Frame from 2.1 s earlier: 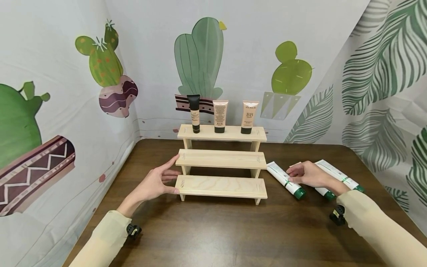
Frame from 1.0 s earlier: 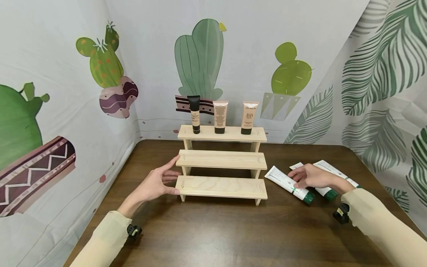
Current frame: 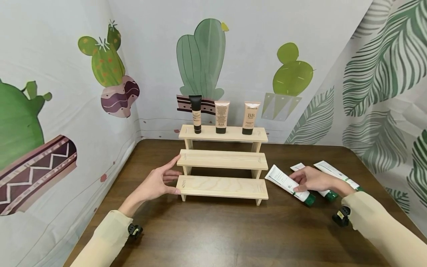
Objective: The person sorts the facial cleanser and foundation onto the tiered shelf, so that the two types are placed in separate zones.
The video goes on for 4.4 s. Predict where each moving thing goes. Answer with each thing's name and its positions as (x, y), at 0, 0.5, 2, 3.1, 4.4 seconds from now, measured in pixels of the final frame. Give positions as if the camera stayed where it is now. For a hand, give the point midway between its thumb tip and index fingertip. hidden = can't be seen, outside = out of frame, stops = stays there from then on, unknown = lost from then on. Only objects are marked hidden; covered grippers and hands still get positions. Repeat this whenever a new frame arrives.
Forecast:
white cleanser tube with green cap: (290, 185) (291, 182) (290, 167) (264, 155) (215, 141)
right hand: (293, 185) (296, 182) (294, 169) (265, 158) (216, 144)

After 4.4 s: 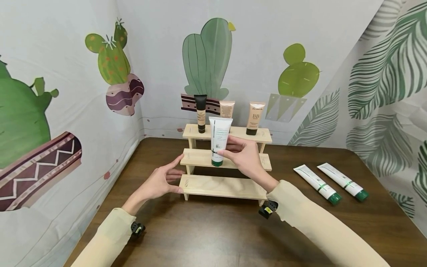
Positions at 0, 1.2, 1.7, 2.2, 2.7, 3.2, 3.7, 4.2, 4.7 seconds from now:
white cleanser tube with green cap: (219, 141) (201, 139) stops
right hand: (220, 144) (203, 140) (203, 140) (203, 140) (203, 141) (214, 144) (244, 157) (274, 164) (297, 170)

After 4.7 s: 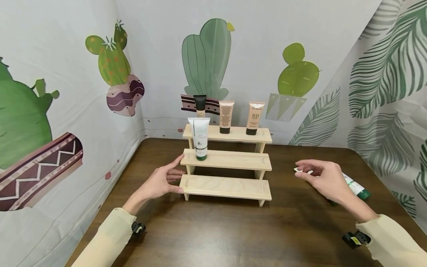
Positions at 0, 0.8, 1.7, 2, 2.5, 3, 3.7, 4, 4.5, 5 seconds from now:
white cleanser tube with green cap: (306, 174) (306, 174) (306, 174) (320, 182) (320, 182) (316, 182) (314, 186) stops
right hand: (297, 169) (326, 176) (324, 178) (324, 179) (323, 181) (320, 182) (316, 185) stops

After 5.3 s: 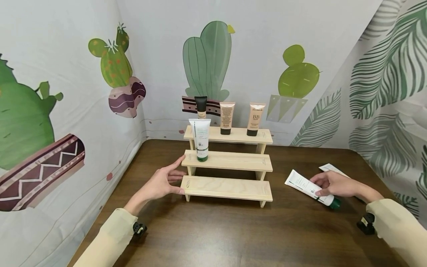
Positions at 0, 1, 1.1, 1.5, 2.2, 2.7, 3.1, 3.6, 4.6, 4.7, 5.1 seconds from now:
white cleanser tube with green cap: (312, 189) (301, 185) (301, 184) (299, 183) (297, 178) (289, 171) (280, 165) (265, 157) (235, 143) (233, 142) (230, 141)
right hand: (314, 190) (305, 185) (304, 185) (303, 185) (301, 178) (292, 173) (282, 167) (267, 160) (236, 145) (234, 145) (232, 143)

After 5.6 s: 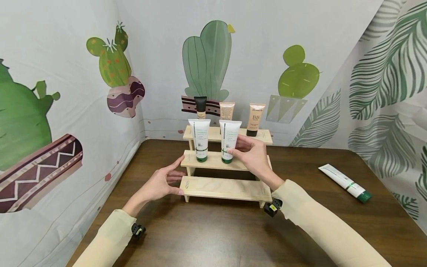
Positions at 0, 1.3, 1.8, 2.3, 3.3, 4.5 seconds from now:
right hand: (231, 143) (230, 143) (230, 143) (238, 144) (304, 161) (345, 172)

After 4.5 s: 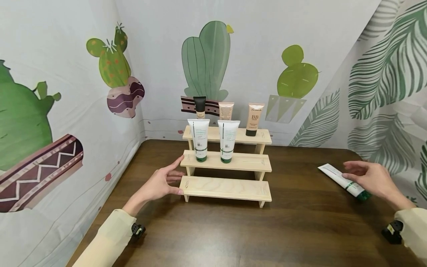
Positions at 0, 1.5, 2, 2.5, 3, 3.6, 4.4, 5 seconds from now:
white cleanser tube with green cap: (344, 182) (342, 182) (333, 187) (330, 187) (325, 188) (321, 189) (319, 191) (318, 191)
right hand: (345, 171) (346, 181) (335, 184) (331, 183) (325, 184) (320, 186) (319, 186) (320, 190)

